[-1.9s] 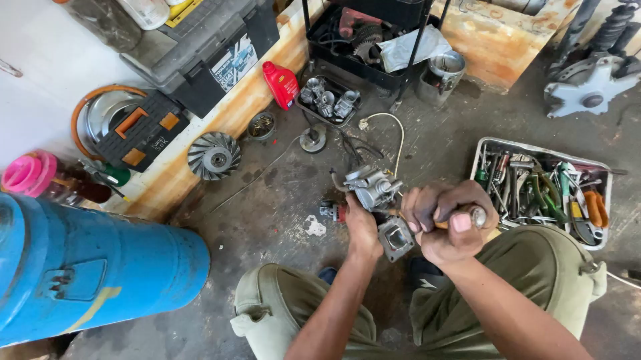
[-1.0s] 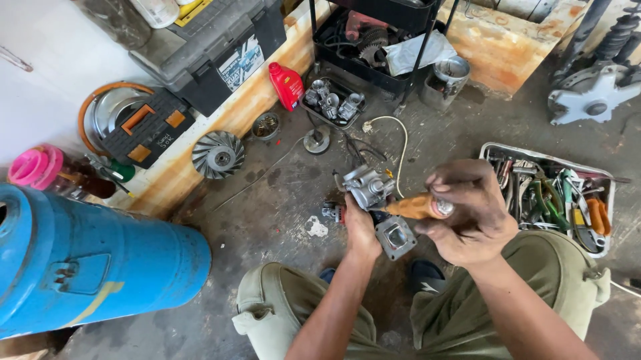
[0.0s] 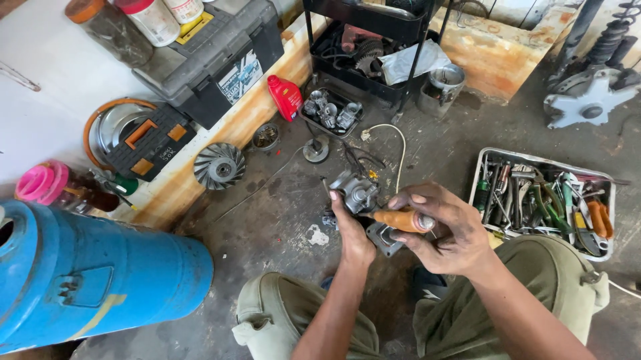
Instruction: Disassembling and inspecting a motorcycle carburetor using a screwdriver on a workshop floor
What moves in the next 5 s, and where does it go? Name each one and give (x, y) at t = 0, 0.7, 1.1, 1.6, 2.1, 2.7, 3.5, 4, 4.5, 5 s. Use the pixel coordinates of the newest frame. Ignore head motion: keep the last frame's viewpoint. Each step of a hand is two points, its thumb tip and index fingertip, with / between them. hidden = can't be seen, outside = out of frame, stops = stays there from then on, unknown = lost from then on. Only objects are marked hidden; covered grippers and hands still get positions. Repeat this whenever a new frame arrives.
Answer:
metal carburetor with intake manifold: (365, 203) (374, 210) (375, 210) (373, 210) (374, 209) (375, 210) (380, 212) stops
orange-handled screwdriver: (399, 220) (472, 207) (456, 216) (455, 220) (453, 223) (447, 222) (458, 250) (459, 246) (460, 247) (469, 250)
left hand: (323, 183)/(357, 181) (351, 205)/(354, 184) (353, 207)/(344, 190) (354, 210)/(339, 189) (353, 209)/(341, 190) (356, 212)/(340, 194) (365, 222)/(338, 198) stops
right hand: (399, 234)/(412, 199) (468, 208)/(532, 197) (444, 214)/(501, 211) (446, 219)/(504, 218) (436, 221)/(492, 223) (436, 231)/(480, 225) (495, 274)/(494, 255) (495, 262)/(498, 249) (495, 265)/(495, 249) (503, 260)/(504, 253)

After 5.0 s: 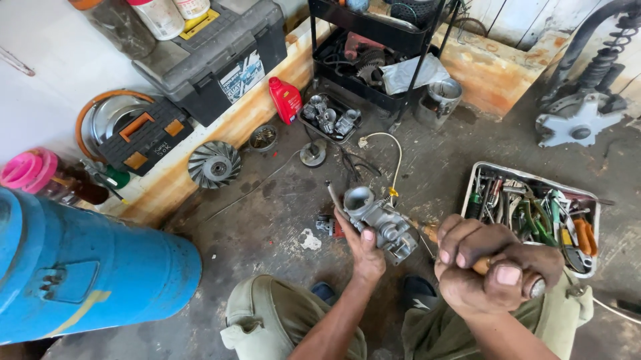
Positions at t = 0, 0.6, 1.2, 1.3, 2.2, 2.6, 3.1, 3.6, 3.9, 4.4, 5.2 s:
metal carburetor with intake manifold: (383, 222) (382, 224) (378, 222) (378, 222) (384, 228) (385, 226) (388, 226) (389, 233) stops
orange-handled screwdriver: (477, 260) (471, 233) (431, 223) (430, 221) (428, 211) (434, 200) (444, 192) (436, 177) (412, 172) (420, 168) (439, 180)
left hand: (369, 230)/(339, 205) (366, 229)/(340, 212) (354, 222)/(345, 207) (352, 221)/(347, 206) (352, 211)/(380, 206) (347, 203)/(381, 204) (347, 202)/(382, 201) (359, 204)/(384, 208) stops
right hand: (511, 271)/(511, 264) (492, 243)/(507, 225) (438, 242)/(464, 216) (432, 240)/(459, 215) (433, 233)/(442, 203) (446, 216)/(461, 188) (430, 209)/(487, 164) (411, 200)/(419, 175) (410, 199)/(418, 175) (416, 195)/(412, 183) (416, 200)/(424, 193)

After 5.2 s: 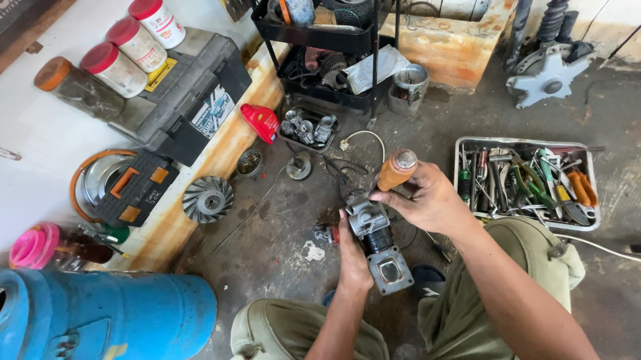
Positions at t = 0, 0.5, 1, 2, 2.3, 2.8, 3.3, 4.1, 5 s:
orange-handled screwdriver: (394, 174) (385, 180) (376, 175) (368, 180) (378, 159) (418, 158) (375, 184) (384, 189) (397, 191)
right hand: (378, 197)/(383, 189) (369, 200)/(376, 186) (373, 197)/(372, 184) (367, 202)/(369, 179) (372, 193)/(372, 187) (390, 184)/(388, 193) (378, 198)/(385, 195) (383, 202)/(370, 190) (381, 202)/(381, 198)

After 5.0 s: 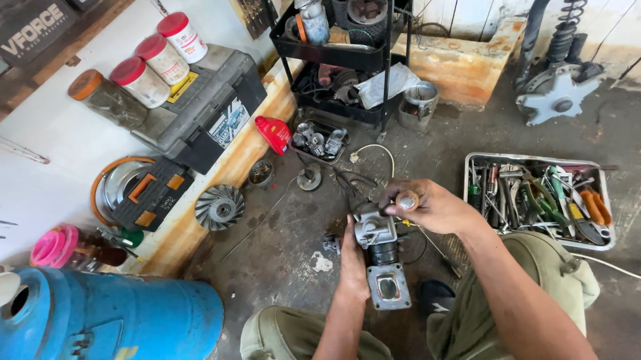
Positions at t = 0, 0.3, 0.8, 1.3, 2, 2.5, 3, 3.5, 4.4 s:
metal carburetor with intake manifold: (379, 244) (379, 242) (377, 242) (371, 238) (367, 228) stops
orange-handled screwdriver: (405, 203) (408, 202) (408, 201) (402, 190) (417, 208) (417, 205) (405, 207) (393, 201) (385, 194)
left hand: (348, 218)/(377, 221) (347, 218)/(377, 220) (347, 219)/(375, 218) (337, 212)/(366, 215) (332, 210)/(353, 205) (336, 210)/(342, 209) (337, 209)/(339, 211) (334, 214)/(345, 212) (334, 215)/(362, 215)
right hand: (389, 214)/(389, 210) (390, 210)/(387, 210) (388, 209)/(390, 213) (392, 209)/(391, 190) (379, 229)/(385, 222) (377, 222)/(392, 220) (373, 221)/(374, 210) (379, 223)/(377, 217) (369, 225)/(367, 216)

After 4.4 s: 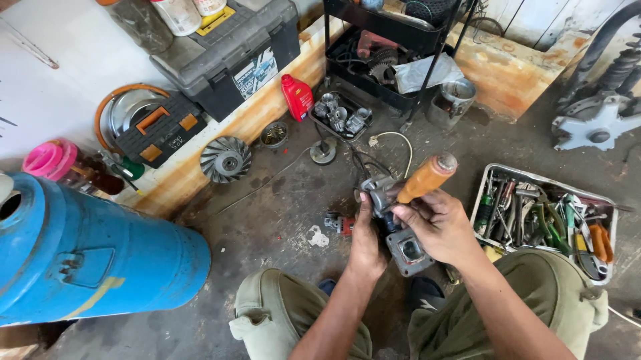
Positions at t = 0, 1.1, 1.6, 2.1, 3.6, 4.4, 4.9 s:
metal carburetor with intake manifold: (391, 211) (390, 211) (388, 208) (373, 199) (369, 192) stops
orange-handled screwdriver: (423, 181) (413, 180) (440, 180) (406, 196) (382, 207) (380, 212) (378, 215)
left hand: (360, 191)/(388, 198) (367, 182)/(379, 190) (360, 185)/(368, 191) (352, 189)/(338, 200) (358, 193)/(336, 197) (352, 201)/(336, 197) (352, 206)/(341, 199)
right hand: (398, 209)/(397, 200) (393, 213)/(396, 197) (404, 206)/(408, 200) (387, 211)/(397, 211) (387, 219)/(388, 208) (383, 221)/(386, 211) (380, 221)/(383, 212)

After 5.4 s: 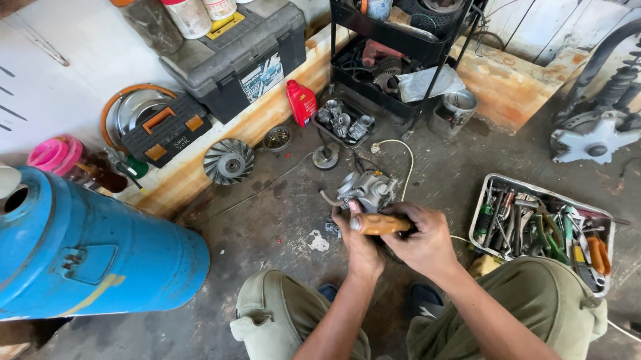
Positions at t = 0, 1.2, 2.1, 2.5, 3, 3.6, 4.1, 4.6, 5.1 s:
metal carburetor with intake manifold: (370, 199) (392, 222) (401, 234) stops
orange-handled screwdriver: (383, 224) (438, 204) stops
left hand: (352, 199)/(342, 198) (366, 198)/(377, 184) (385, 204)/(399, 212) (386, 203)/(401, 214) (384, 204)/(401, 213) (394, 211)/(391, 202) (392, 211)/(388, 201) (389, 212)/(390, 203) (392, 208)/(390, 198)
right hand: (380, 225)/(388, 215) (419, 204)/(420, 203) (436, 213)/(433, 210) (437, 214)/(434, 212) (436, 213)/(436, 210) stops

